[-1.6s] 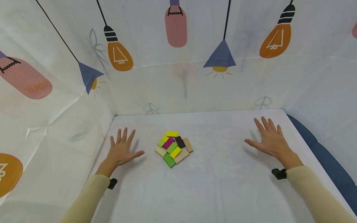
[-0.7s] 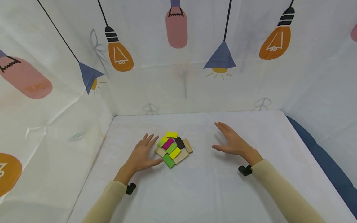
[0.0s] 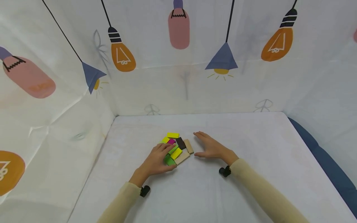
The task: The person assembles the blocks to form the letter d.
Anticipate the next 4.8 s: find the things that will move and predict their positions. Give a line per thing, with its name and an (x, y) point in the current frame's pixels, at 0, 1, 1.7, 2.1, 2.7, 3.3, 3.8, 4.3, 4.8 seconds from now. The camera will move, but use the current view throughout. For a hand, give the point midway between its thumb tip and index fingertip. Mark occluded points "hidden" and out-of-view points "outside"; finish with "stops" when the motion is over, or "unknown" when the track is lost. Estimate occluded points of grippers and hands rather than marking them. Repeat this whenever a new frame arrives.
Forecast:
plain wooden block: (189, 146) (189, 147) (200, 147) (201, 147) (202, 147) (208, 143) (214, 140) (217, 139) (218, 142)
plain wooden block: (182, 158) (183, 158) (186, 163) (186, 163) (187, 163) (194, 160) (204, 159) (211, 161) (215, 163)
left hand: (176, 158) (178, 163) (183, 168) (187, 164) (188, 166) (196, 162) (206, 162) (214, 164) (217, 166)
right hand: (195, 145) (191, 147) (202, 148) (202, 148) (203, 149) (209, 144) (215, 142) (219, 141) (220, 144)

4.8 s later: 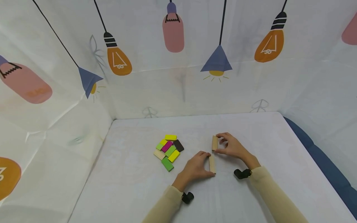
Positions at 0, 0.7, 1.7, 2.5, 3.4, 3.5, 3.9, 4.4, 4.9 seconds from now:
left hand: (214, 167) (215, 163) (215, 163) (200, 152) (176, 138) (174, 137) (177, 144) (178, 147) (181, 148)
right hand: (217, 145) (215, 148) (215, 148) (214, 154) stops

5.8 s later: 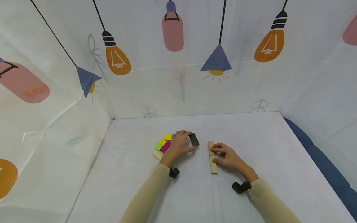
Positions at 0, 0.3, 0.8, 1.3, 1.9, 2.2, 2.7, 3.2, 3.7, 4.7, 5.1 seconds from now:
dark brown block: (194, 139) (200, 136) (200, 135) (204, 133) (208, 135) stops
left hand: (195, 141) (201, 138) (202, 135) (205, 135) (209, 136) (209, 136) (210, 136) (210, 136) (206, 133) (173, 134) (171, 135)

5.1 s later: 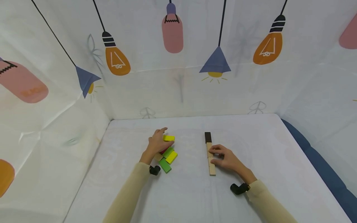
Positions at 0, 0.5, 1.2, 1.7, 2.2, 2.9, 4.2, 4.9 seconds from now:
yellow rectangular block: (170, 138) (175, 137) (176, 137) (176, 136) (178, 130) (191, 129) (205, 125) (208, 128)
left hand: (170, 136) (176, 134) (176, 137) (176, 137) (178, 131) (191, 131) (205, 126) (208, 128)

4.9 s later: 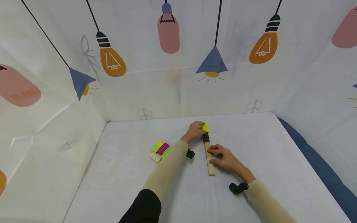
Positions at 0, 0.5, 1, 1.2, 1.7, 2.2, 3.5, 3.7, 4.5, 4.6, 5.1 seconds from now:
left hand: (206, 128) (203, 127) (203, 128) (202, 129) (204, 131) (205, 134) (176, 143) (169, 143) (161, 148) stops

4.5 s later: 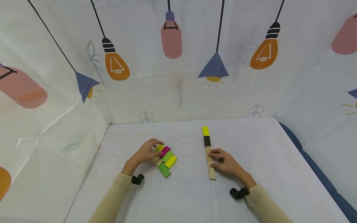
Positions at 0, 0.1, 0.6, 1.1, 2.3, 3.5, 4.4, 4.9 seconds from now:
magenta block: (165, 151) (165, 151) (166, 152) (167, 147) (167, 144) (186, 142) (199, 145) (200, 147)
left hand: (162, 151) (162, 151) (163, 151) (165, 147) (167, 145) (186, 144) (199, 147) (201, 148)

